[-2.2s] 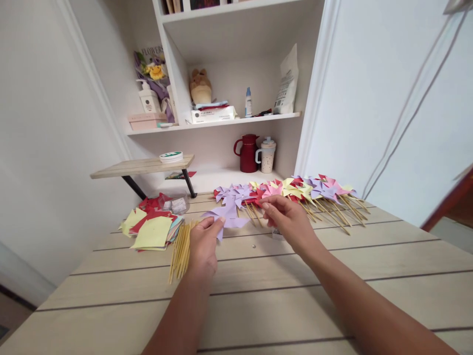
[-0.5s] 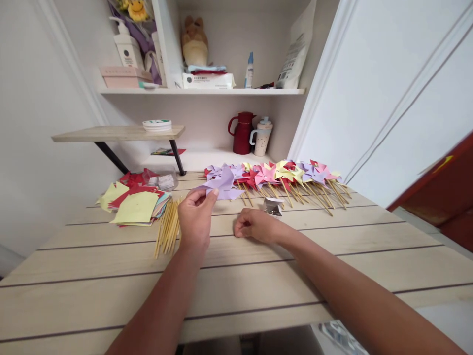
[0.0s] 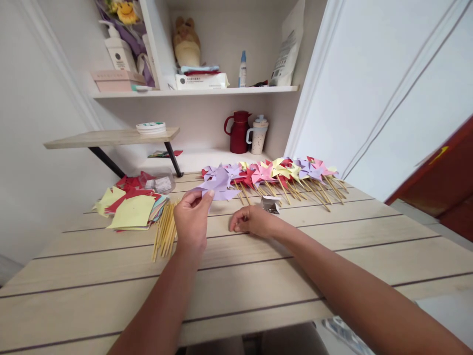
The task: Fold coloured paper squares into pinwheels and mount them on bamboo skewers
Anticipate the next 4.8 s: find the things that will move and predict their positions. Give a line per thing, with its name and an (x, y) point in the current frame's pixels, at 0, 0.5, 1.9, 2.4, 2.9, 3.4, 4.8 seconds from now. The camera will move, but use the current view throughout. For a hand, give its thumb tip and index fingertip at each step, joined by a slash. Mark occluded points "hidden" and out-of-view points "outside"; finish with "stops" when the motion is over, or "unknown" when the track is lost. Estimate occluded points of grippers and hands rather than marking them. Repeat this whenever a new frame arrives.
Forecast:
purple paper pinwheel: (218, 185) (217, 186) (217, 184) (214, 185) (214, 185) (215, 185) (229, 191)
small metal thumbtack: (241, 223) (241, 223) (241, 223) (234, 242) hidden hidden hidden
left hand: (214, 192)/(210, 194) (214, 191)/(210, 193) (215, 191)/(210, 193) (212, 191)/(208, 191) (212, 190)/(208, 192) (213, 191)/(209, 192) (224, 196)/(219, 192)
right hand: (237, 230)/(232, 232) (239, 219)/(233, 222) (236, 235)/(232, 237) (238, 249)/(234, 241) (236, 245)/(233, 243) (236, 243)/(232, 244) (238, 203)/(239, 205)

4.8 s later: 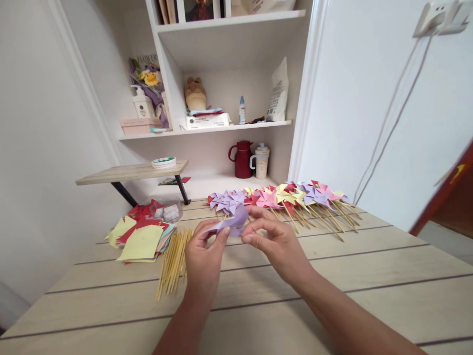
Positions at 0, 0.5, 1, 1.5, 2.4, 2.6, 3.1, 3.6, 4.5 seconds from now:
left hand: (229, 228)/(225, 223) (220, 225)/(215, 219) (231, 228)/(227, 223) (234, 231)/(233, 230) (238, 234)/(238, 238) (236, 233)/(236, 236) (235, 235)/(236, 240) (234, 235)/(237, 235) (232, 232)/(235, 232)
right hand: (242, 236)/(243, 238) (257, 216)/(254, 223) (243, 233)/(246, 235) (241, 236)/(245, 237) (243, 233)/(246, 234) (242, 234)/(246, 235) (243, 233)/(248, 233) (241, 231)/(245, 219) (238, 234)/(239, 233)

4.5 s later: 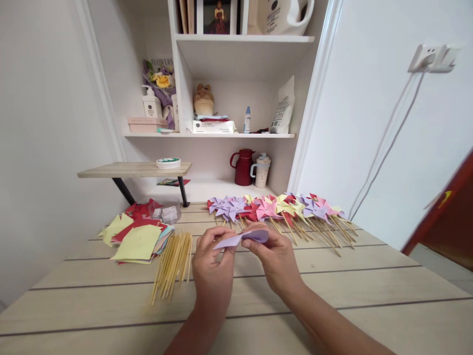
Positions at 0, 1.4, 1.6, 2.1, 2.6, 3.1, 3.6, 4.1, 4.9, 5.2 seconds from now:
purple paper pinwheel: (242, 238) (244, 239) (245, 237) (240, 234) (243, 249) (246, 253) (241, 247) (246, 235) (255, 227) (254, 226)
left hand: (236, 238)/(239, 238) (234, 241)/(241, 239) (235, 241)/(240, 240) (233, 238)/(236, 238) (237, 245)/(244, 242) (240, 246)/(248, 244) (236, 244)/(244, 241) (235, 242)/(235, 230) (171, 231)/(176, 228) (184, 246)/(187, 241)
right hand: (242, 241)/(243, 240) (244, 239)/(246, 242) (244, 237)/(245, 228) (247, 235)/(247, 226) (248, 240)/(249, 240) (251, 240)/(250, 242) (248, 239)/(247, 239) (251, 234)/(252, 234) (255, 229)/(258, 226) (255, 229)/(258, 228)

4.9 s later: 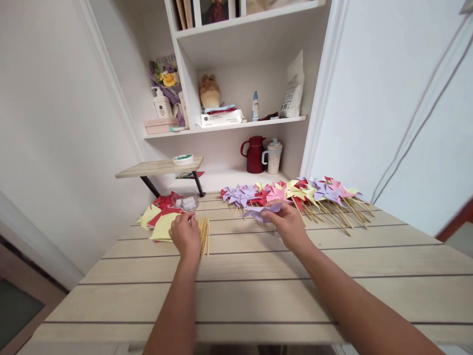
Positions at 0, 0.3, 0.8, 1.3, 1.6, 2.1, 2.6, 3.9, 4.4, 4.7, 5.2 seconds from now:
purple paper pinwheel: (261, 211) (261, 210) (258, 212) (258, 212) (260, 210) (261, 210) (263, 210) (262, 207) (270, 202) (251, 241) (263, 240)
bamboo skewer: hidden hidden (223, 236) (223, 236) (223, 236) (223, 236) (245, 233) (250, 232) (242, 215) stops
left hand: (191, 217)/(195, 215) (203, 228)/(205, 225) (210, 232)/(207, 222) (238, 236)/(232, 235) (228, 235)/(235, 225) (237, 227)/(241, 224) (235, 237)/(236, 239) (246, 236)/(249, 233) (238, 220)/(244, 225) (244, 219)/(245, 225) (243, 219)/(247, 224)
right hand: (261, 212)/(264, 210) (261, 212)/(264, 212) (260, 213)/(263, 211) (259, 213)/(263, 214) (261, 211)/(264, 212) (262, 212)/(265, 209) (263, 211)/(266, 209) (259, 209)/(263, 209) (270, 205)/(273, 201) (258, 230)/(256, 233) (269, 229)/(266, 231)

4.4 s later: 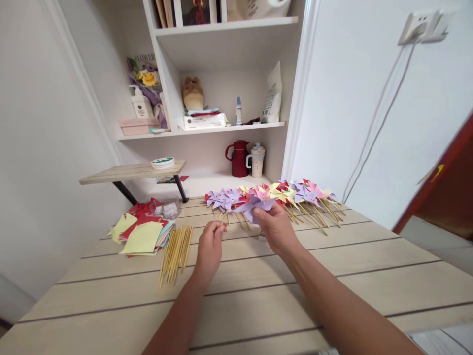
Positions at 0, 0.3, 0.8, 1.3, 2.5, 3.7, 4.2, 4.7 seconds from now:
purple paper pinwheel: (253, 207) (234, 251) (246, 250) (243, 242) (242, 241) (241, 238) (246, 243) (246, 240)
bamboo skewer: (227, 221) (226, 219) (228, 220) (232, 223) (241, 229) (243, 230) (245, 233) (246, 229)
left hand: (223, 227)/(228, 232) (228, 226)/(230, 232) (226, 226)/(231, 231) (231, 232)/(238, 236) (234, 246)/(240, 237) (230, 239)/(241, 236) (233, 240)/(238, 237) (235, 239)/(240, 234)
right hand: (254, 210)/(257, 205) (241, 238)/(239, 241) (252, 237)/(249, 239) (249, 232)/(246, 234) (250, 230)/(245, 233) (248, 231)/(255, 212) (250, 233)/(250, 232) (251, 230)/(249, 223)

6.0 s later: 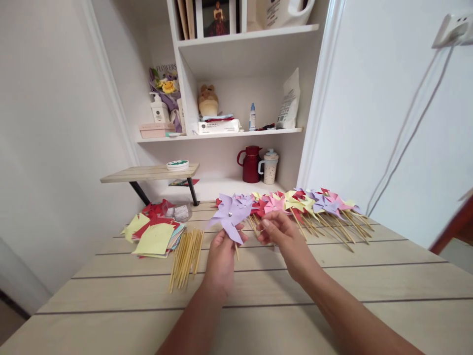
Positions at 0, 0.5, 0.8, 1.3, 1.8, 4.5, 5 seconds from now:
purple paper pinwheel: (230, 215) (220, 216) (222, 217) (227, 207) (228, 208) (260, 203) (260, 203)
bamboo skewer: (236, 249) (232, 246) (234, 245) (239, 236) (241, 234) hidden hidden
left hand: (238, 229)/(240, 228) (232, 229)/(231, 229) (234, 228)/(235, 226) (238, 228)/(243, 229) (241, 232)/(247, 231) (250, 253)/(253, 263) (250, 253)/(253, 265)
right hand: (264, 219)/(263, 221) (233, 253)/(237, 258) (233, 251)/(241, 262) (239, 241)/(244, 252) (239, 239)/(243, 248) (269, 214)/(269, 212) (270, 222)/(272, 231)

